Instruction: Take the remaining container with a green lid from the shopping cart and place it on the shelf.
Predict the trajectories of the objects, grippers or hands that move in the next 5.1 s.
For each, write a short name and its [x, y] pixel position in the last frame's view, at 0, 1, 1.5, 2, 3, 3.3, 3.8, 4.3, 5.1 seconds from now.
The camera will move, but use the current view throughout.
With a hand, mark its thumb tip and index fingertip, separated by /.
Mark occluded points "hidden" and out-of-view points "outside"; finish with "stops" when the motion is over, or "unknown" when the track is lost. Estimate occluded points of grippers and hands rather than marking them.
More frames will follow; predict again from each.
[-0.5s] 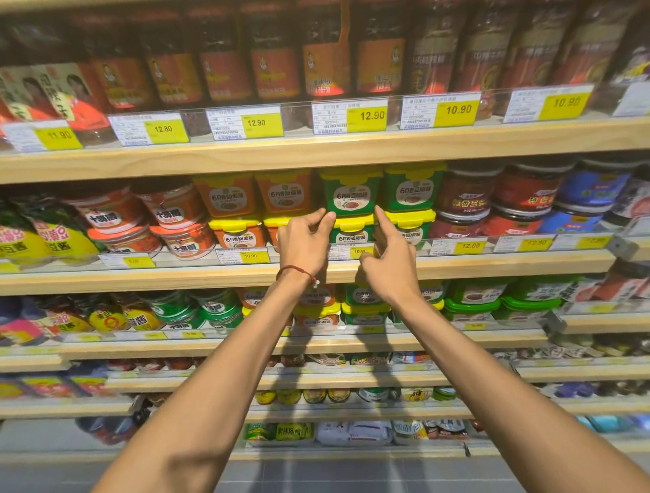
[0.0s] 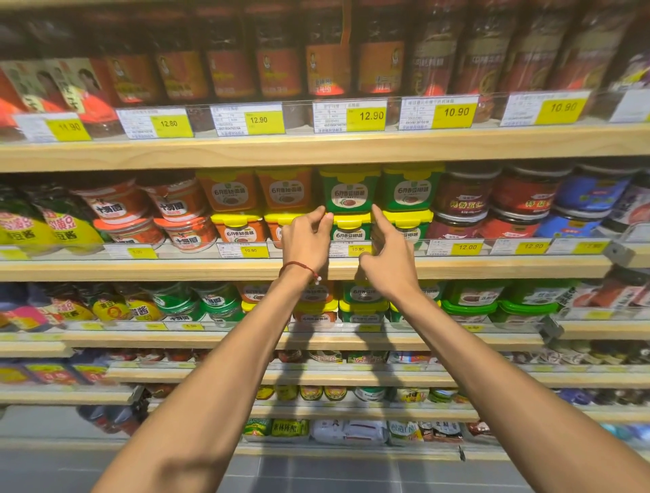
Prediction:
orange paste tub with yellow lid: [276, 229] [289, 228] [285, 229] [290, 234] [291, 233] [291, 233] [298, 228] stops
left hand: [330, 212]/[321, 205] [270, 233]/[261, 209] [268, 226]/[263, 203] [270, 224]/[264, 207] [269, 201]/[269, 215] [270, 208]/[269, 209] [207, 232]/[204, 212] [216, 216]/[213, 208] [216, 207]/[211, 206]
right hand: [365, 260]/[377, 203] [295, 239]/[316, 203] [294, 240]/[313, 204] [305, 243]/[324, 203] [305, 241]/[322, 202] [306, 247]/[317, 206] [243, 249]/[257, 214] [230, 232]/[259, 209] [238, 208]/[260, 206]

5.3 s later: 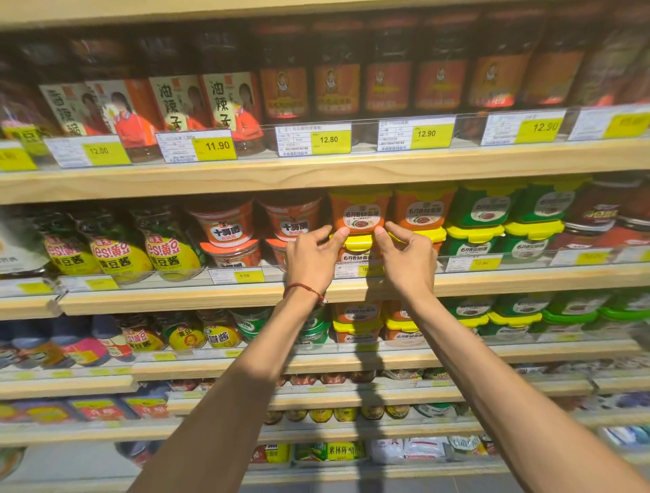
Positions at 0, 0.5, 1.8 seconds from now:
left hand: [346, 225]/[326, 224] [348, 219]/[331, 223] [338, 247]/[334, 237]
right hand: [378, 223]/[385, 224] [379, 234]/[390, 220] [383, 264]/[380, 244]

